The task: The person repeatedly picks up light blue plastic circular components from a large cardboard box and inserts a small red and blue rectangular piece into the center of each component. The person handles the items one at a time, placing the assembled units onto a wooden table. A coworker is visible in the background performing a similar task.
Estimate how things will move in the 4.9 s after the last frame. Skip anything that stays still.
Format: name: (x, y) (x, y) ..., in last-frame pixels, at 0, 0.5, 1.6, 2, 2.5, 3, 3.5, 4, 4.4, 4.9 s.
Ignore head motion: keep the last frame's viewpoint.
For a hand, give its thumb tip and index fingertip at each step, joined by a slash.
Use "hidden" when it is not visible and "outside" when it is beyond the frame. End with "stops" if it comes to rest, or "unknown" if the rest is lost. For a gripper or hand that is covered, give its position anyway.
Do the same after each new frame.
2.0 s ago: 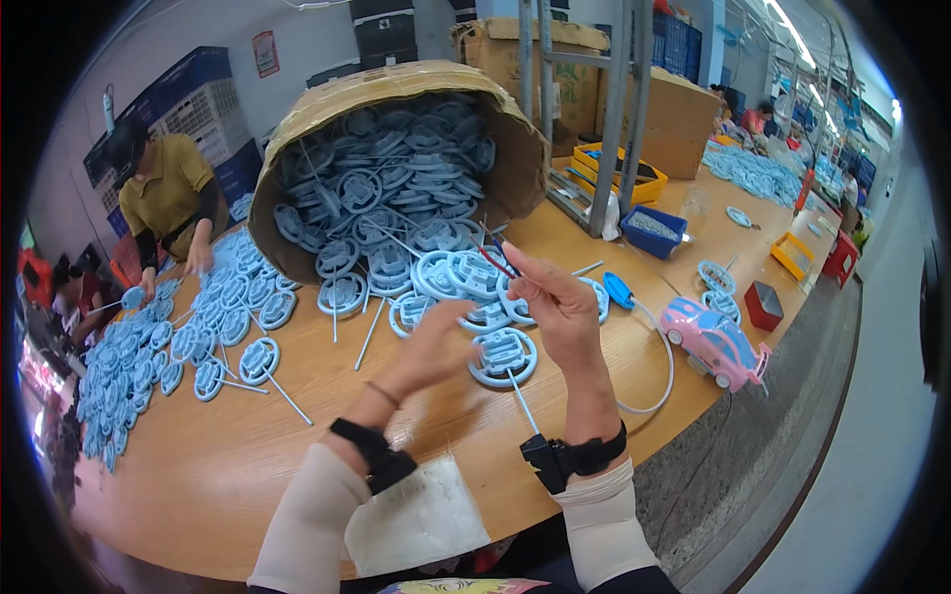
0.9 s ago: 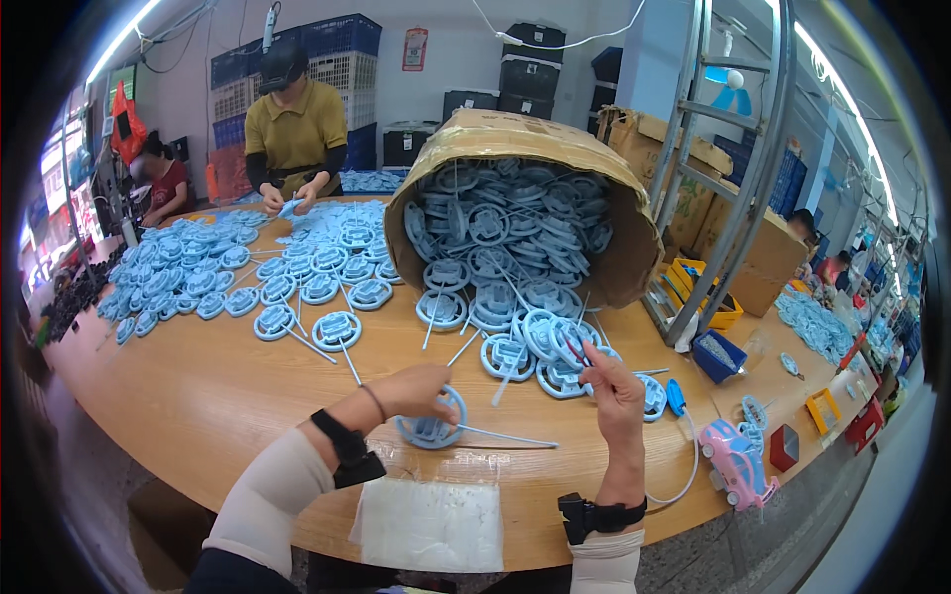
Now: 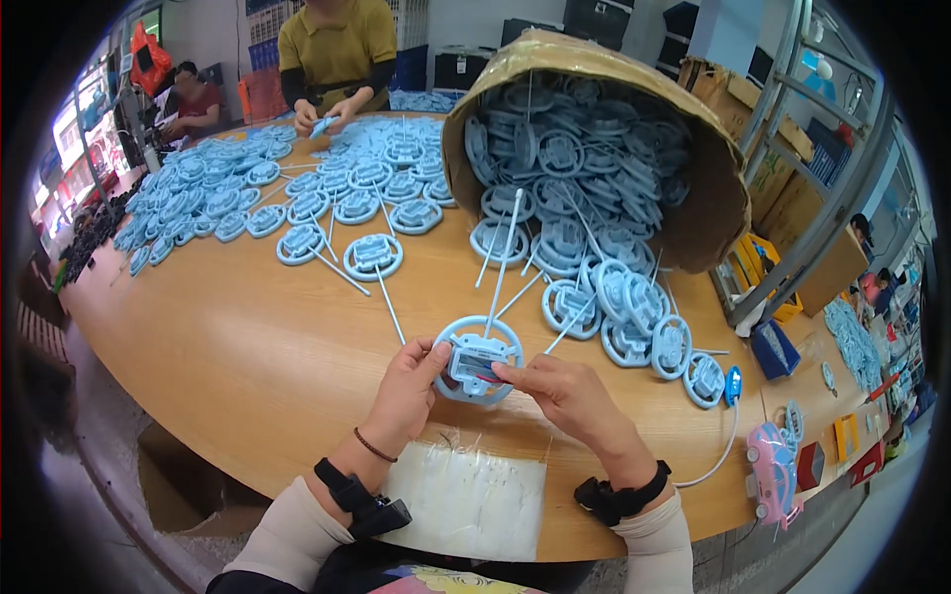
red and blue wire probe: (489, 373) (481, 375) (483, 382) (483, 386) (555, 384) (652, 388) (658, 337) (602, 357) (573, 330) (537, 371)
light blue toy steering wheel: (703, 379) (703, 379) (703, 379) (703, 379) (703, 379) (701, 390) (592, 445) (551, 436) (496, 440) (445, 349)
light blue toy steering wheel: (670, 346) (670, 346) (670, 346) (670, 346) (670, 346) (658, 346) (629, 388) (539, 428) stops
left hand: (443, 343)/(450, 344) (447, 350)/(456, 346) (424, 337)/(450, 336) (427, 342)/(453, 343) (397, 175)/(372, 155) (681, 413)/(700, 376) (570, 457)/(591, 426) (572, 430)/(551, 389) (523, 434)/(502, 411) (411, 337)/(431, 337)
right hand: (528, 386)/(497, 367) (524, 392)/(492, 373) (502, 395)/(481, 379) (510, 402)/(488, 387) (576, 401)/(568, 377) (661, 413)/(676, 382) (669, 361)/(669, 332) (612, 371)/(606, 344) (591, 350)/(584, 320) (559, 397)/(544, 367)

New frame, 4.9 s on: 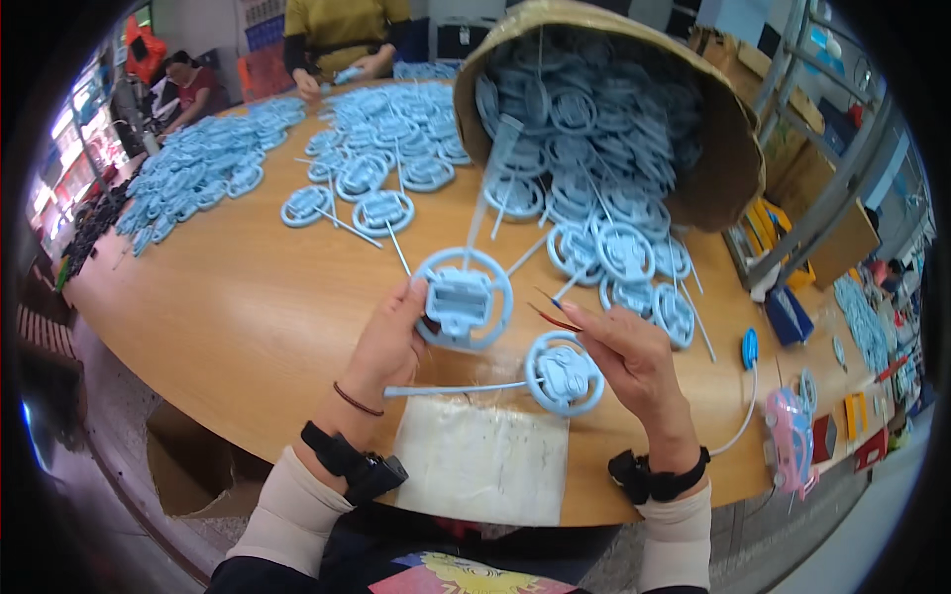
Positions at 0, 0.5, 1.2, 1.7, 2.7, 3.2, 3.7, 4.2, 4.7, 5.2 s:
red and blue wire probe: (559, 315) (515, 336) (511, 331) (517, 331) (588, 280) (602, 276) (546, 324) (528, 330) (529, 327) (545, 307)
light blue toy steering wheel: (461, 298) (513, 317) (508, 308) (524, 313) hidden hidden hidden hidden hidden hidden
light blue toy steering wheel: (563, 371) (563, 371) (563, 371) (563, 371) (563, 371) (568, 368) (525, 294) (532, 313) (526, 313) (452, 245)
left hand: (425, 286)/(446, 286) (466, 300)/(482, 294) (455, 291)/(469, 288) (465, 298)/(482, 295) (455, 238)/(464, 199) (520, 353)/(557, 337) (485, 276)/(498, 280) (491, 290)/(504, 292) (475, 281)/(505, 287) (405, 218)/(439, 219)
right hand: (582, 343)/(567, 309) (549, 357)/(526, 331) (545, 353)/(529, 327) (545, 355)/(524, 332) (602, 309)/(594, 280) (616, 303)/(616, 270) (575, 343)/(554, 322) (559, 349)/(540, 324) (552, 350)/(537, 330) (567, 329)/(556, 302)

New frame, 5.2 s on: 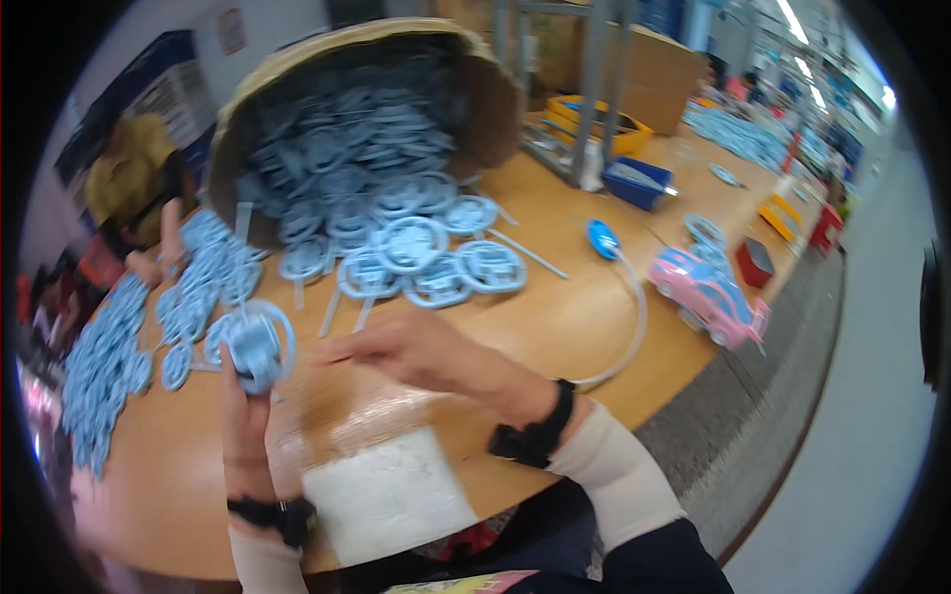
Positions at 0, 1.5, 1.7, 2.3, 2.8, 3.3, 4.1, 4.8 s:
red and blue wire probe: (322, 358) (326, 353) (321, 377) (338, 366) (334, 371) (324, 370) (436, 237) (349, 320)
light blue toy steering wheel: (410, 244) (366, 356) (391, 398) (346, 343) (335, 352) (312, 353) hidden hidden
light blue toy steering wheel: (370, 273) (370, 273) (370, 273) (370, 273) (370, 273) (370, 273) (370, 273) (315, 302)
left hand: (220, 346)/(246, 328) (282, 326)/(353, 326) (338, 366)/(366, 367) (298, 360)/(309, 339) (291, 367)/(303, 351) (278, 359)/(307, 340) (251, 287)/(270, 293) (298, 328)/(313, 322)
right hand: (358, 361)/(327, 349) (366, 362)/(327, 339) (364, 378)/(320, 364) (378, 367)/(341, 355) (371, 373)/(335, 369) (361, 374)/(329, 370) (452, 258)/(439, 219) (392, 319)/(357, 308)

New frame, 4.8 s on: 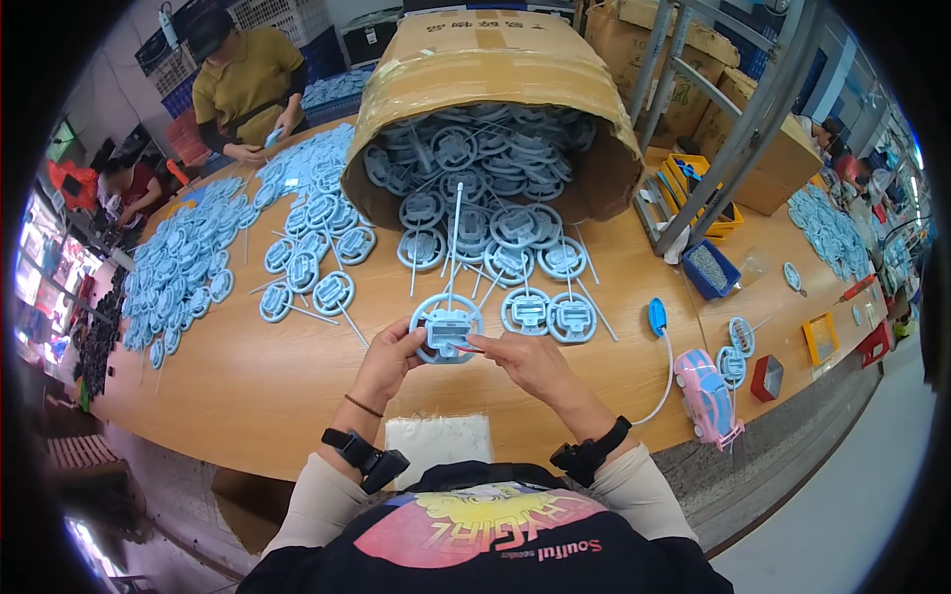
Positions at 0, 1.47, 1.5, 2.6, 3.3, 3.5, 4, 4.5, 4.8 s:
red and blue wire probe: (467, 345) (449, 360) (454, 354) (484, 346) (478, 355) (465, 357) (459, 363) (544, 308) (506, 321)
light blue toy steering wheel: (447, 328) (415, 344) (397, 329) hidden hidden hidden hidden hidden hidden
light blue toy steering wheel: (526, 312) (526, 312) (526, 312) (462, 329) (474, 346) (464, 350) (438, 348) hidden hidden
light blue toy steering wheel: (571, 316) (571, 316) (571, 316) (571, 316) (571, 316) (571, 316) (571, 316) (535, 321) (498, 341)
left hand: (422, 329)/(432, 323) (380, 321)/(401, 319) (365, 310)/(386, 307) (443, 333)/(453, 327) (446, 336)/(460, 332) (429, 339)/(450, 338) (413, 336)/(428, 334) (501, 318)/(504, 321) (479, 333)/(487, 343)
right hand: (495, 353)/(475, 340) (479, 374)/(459, 355) (482, 371)/(463, 351) (502, 356)/(488, 340) (500, 367)/(480, 353) (490, 370)/(469, 354) (482, 375)/(465, 362) (550, 320)/(549, 303) (515, 334)/(509, 315)

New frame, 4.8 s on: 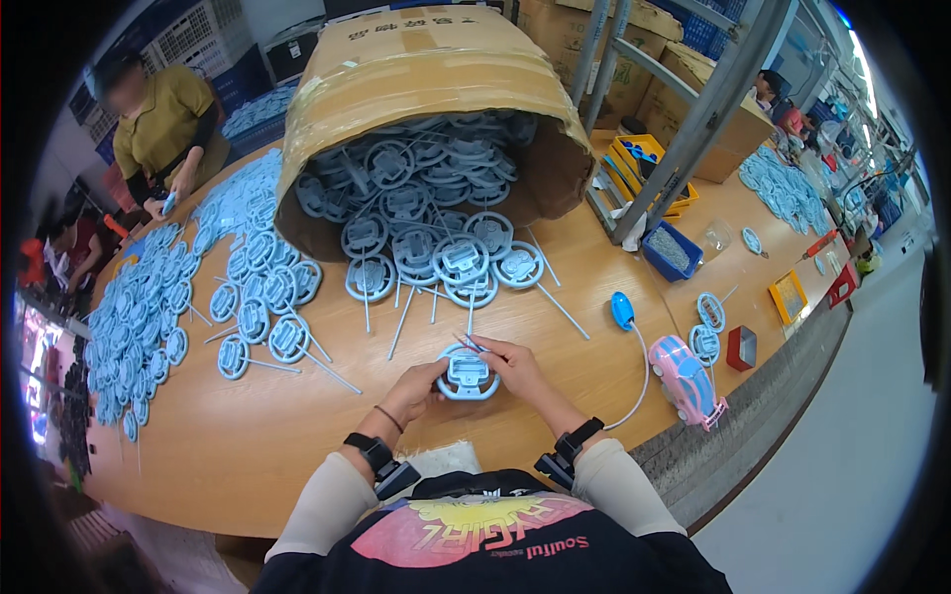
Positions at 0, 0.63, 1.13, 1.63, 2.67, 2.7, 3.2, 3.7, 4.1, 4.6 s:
red and blue wire probe: (471, 343) (449, 402) (438, 406) (414, 412) (469, 360) (464, 366) (453, 390) (431, 403) (419, 393) (447, 372)
light blue toy steering wheel: (468, 373) (426, 410) (439, 420) (408, 412) hidden hidden hidden hidden hidden hidden
light blue toy steering wheel: (461, 258) (461, 258) (461, 258) (461, 258) (445, 357) (440, 364) (448, 390) (439, 403) (309, 370) hidden
left hand: (445, 357)/(455, 365) (408, 387)/(417, 376) (400, 388)/(419, 384) (365, 388)/(383, 383) (415, 344)/(428, 349) (415, 358)/(427, 361) (419, 371)/(433, 371) (396, 378)/(424, 377) (270, 370)/(288, 357) (413, 258)/(398, 246)
right hand: (483, 355)/(474, 336) (476, 408)/(456, 396) (467, 412)/(442, 401) (437, 416)/(418, 407) (484, 374)/(471, 357) (481, 379)/(468, 363) (474, 401)/(456, 387) (454, 408)/(430, 400) (435, 400)/(416, 387) (466, 383)/(448, 366)

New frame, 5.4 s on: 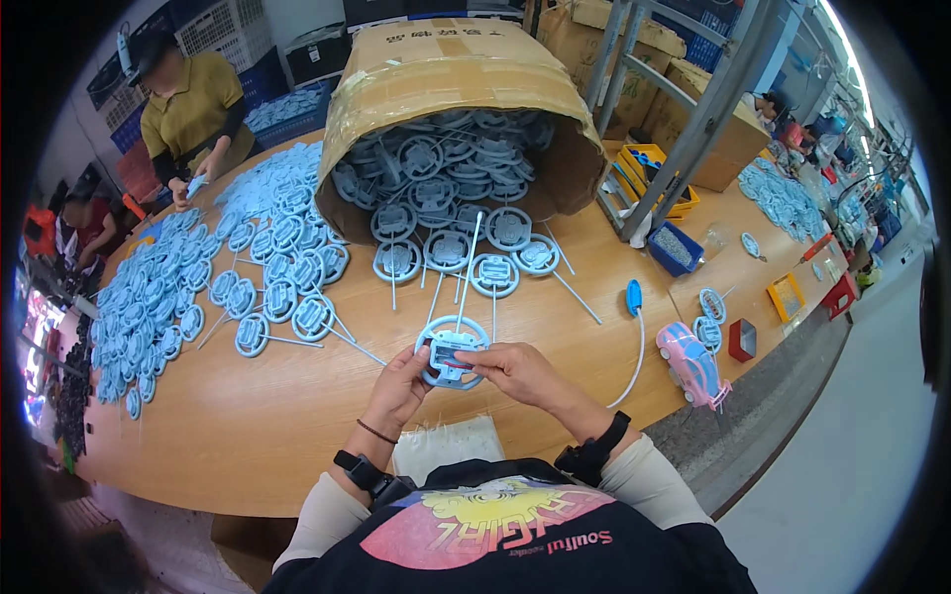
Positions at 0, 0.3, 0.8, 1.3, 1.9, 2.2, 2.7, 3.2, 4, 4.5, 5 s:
red and blue wire probe: (455, 361) (432, 374) (414, 391) (475, 357) (493, 347) (494, 356) (462, 390) (457, 389) (425, 397) (457, 366) (467, 366)
light blue toy steering wheel: (453, 352) (428, 365) (410, 388) hidden hidden hidden hidden hidden hidden hidden hidden
light blue toy steering wheel: (493, 275) (493, 275) (493, 275) (493, 275) (476, 319) (457, 339) (447, 379) (454, 384) (367, 378) hidden hidden
light blue toy steering wheel: (447, 249) (447, 249) (447, 249) (447, 249) (447, 249) (447, 249) (447, 249) (447, 249) (447, 249) (447, 249) (456, 303)
left hand: (422, 348)/(436, 341) (397, 361)/(413, 355) (382, 373)/(403, 373) (405, 266)/(400, 258) (463, 331)/(467, 299) (459, 349)/(466, 328) (423, 367)/(421, 366) (429, 371)/(440, 378) (337, 363)/(354, 362) (429, 276)/(418, 252) (436, 342)/(446, 305)
right hand: (475, 371)/(460, 358) (453, 385)/(432, 371) (434, 400)/(417, 390) (489, 368)/(476, 350) (508, 362)/(498, 339) (509, 373)/(497, 351) (481, 400)/(471, 387) (475, 399)/(460, 386) (442, 404)/(423, 393) (473, 378)/(456, 359) (483, 377)/(469, 357)

